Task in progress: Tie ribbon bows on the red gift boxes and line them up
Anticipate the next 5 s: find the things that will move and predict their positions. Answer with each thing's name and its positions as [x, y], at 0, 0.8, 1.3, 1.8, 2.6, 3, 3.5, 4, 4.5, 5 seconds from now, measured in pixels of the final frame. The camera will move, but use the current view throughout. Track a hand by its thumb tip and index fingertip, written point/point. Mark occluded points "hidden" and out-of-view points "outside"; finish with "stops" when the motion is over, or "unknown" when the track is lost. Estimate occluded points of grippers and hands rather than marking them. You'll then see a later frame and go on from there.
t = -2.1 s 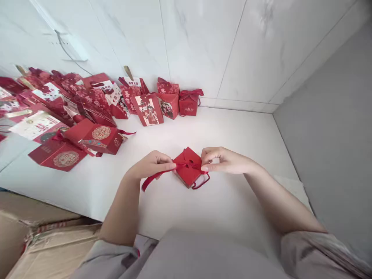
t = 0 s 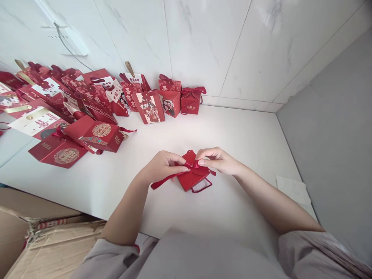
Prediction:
left hand: [188, 169]/[190, 170] [186, 166]/[189, 163] [187, 166]/[185, 159] [188, 167]/[190, 164] [187, 161]/[192, 166] [187, 163]/[188, 164] [186, 161]/[190, 167] [189, 167]/[189, 166] [185, 169]/[190, 169] [183, 163]/[186, 166]
right hand: [199, 164]/[197, 167] [195, 165]/[189, 165] [193, 165]/[197, 162] [192, 167]/[194, 162] [192, 172]/[195, 170] [190, 168]/[196, 169] [192, 165]/[193, 169] [195, 170]/[190, 173] [197, 167]/[195, 170] [194, 165]/[192, 165]

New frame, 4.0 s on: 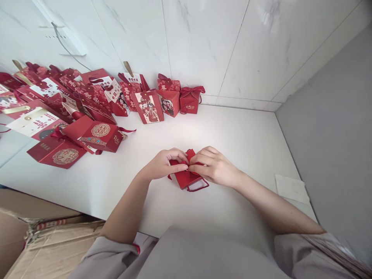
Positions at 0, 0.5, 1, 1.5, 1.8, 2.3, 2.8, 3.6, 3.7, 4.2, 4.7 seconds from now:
red gift box with ribbon and cord handles: [188, 171] [189, 171] [190, 171] [191, 171] [189, 171] [191, 173] [192, 171] [195, 165] stops
left hand: [188, 166]/[188, 165] [184, 168]/[189, 169] [182, 163]/[185, 166] [182, 161]/[180, 163] [182, 163]/[176, 163] [183, 166]/[179, 168] [182, 171]/[177, 173] [186, 159]/[187, 153] [187, 160]/[188, 157] [187, 163]/[195, 163] [189, 161]/[198, 162]
right hand: [194, 169]/[189, 172] [197, 166]/[194, 169] [193, 164]/[191, 164] [190, 165]/[188, 163] [192, 164]/[188, 164] [193, 164]/[192, 168] [203, 164]/[203, 165] [201, 161]/[199, 157] [202, 160]/[199, 159] [203, 158]/[202, 162] [201, 153]/[204, 161]

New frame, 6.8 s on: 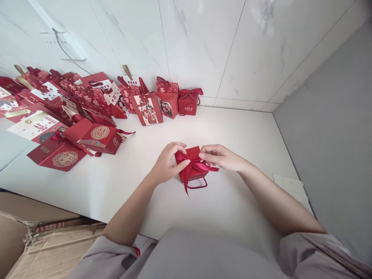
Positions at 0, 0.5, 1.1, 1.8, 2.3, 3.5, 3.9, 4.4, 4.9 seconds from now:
left hand: [187, 161]/[187, 155] [185, 162]/[179, 166] [184, 160]/[178, 167] [183, 159]/[180, 165] [187, 157]/[176, 165] [186, 164]/[182, 165] [183, 167]/[178, 168] [184, 162]/[178, 173] [189, 161]/[188, 158]
right hand: [199, 156]/[204, 163] [199, 159]/[207, 165] [199, 157]/[211, 163] [202, 155]/[214, 162] [200, 160]/[209, 168] [203, 161]/[206, 163] [202, 165]/[206, 167] [202, 162]/[205, 169] [201, 162]/[207, 170]

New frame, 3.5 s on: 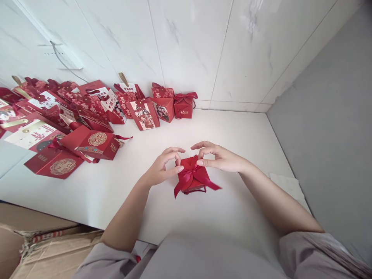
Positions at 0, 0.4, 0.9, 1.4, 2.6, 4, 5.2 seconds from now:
left hand: [182, 167]/[178, 168] [179, 170]/[175, 171] [180, 165]/[175, 176] [186, 164]/[184, 161] [179, 174]/[171, 182] [195, 172]/[195, 174] [183, 162]/[183, 171]
right hand: [198, 163]/[201, 166] [198, 167]/[202, 169] [198, 165]/[201, 171] [196, 165]/[203, 172] [201, 162]/[206, 171] [198, 165]/[203, 170] [190, 172]/[190, 172]

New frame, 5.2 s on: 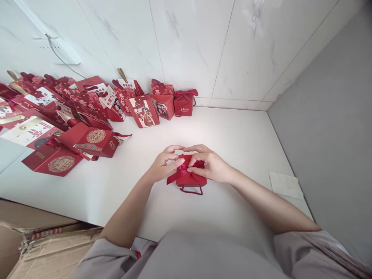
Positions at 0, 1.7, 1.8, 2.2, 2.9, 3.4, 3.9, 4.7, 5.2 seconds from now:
red gift box with ribbon and cord handles: [191, 171] [184, 152] [183, 149] [181, 147] [176, 140] [165, 138] [164, 137] [184, 140] [177, 140]
right hand: [189, 170]/[190, 171] [208, 141]/[196, 134] [205, 145]/[194, 136] [201, 144]/[202, 149] [180, 171]/[169, 159] [189, 164]/[178, 155] [188, 157]/[183, 152] [192, 154]/[200, 131] [192, 154]/[195, 134]

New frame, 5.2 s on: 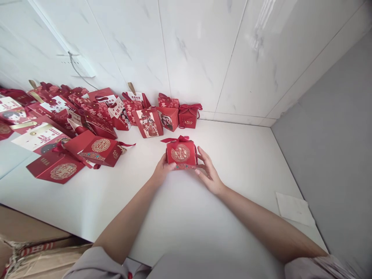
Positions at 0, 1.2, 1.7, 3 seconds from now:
red gift box with ribbon and cord handles: [181, 153] [175, 147] [181, 168] [174, 163]
left hand: [175, 163]/[176, 149] [163, 155]/[178, 153] [168, 169]/[171, 164] [145, 155]/[143, 148]
right hand: [196, 169]/[200, 149] [202, 158]/[200, 151] [198, 161]/[197, 160] [205, 155]/[202, 147]

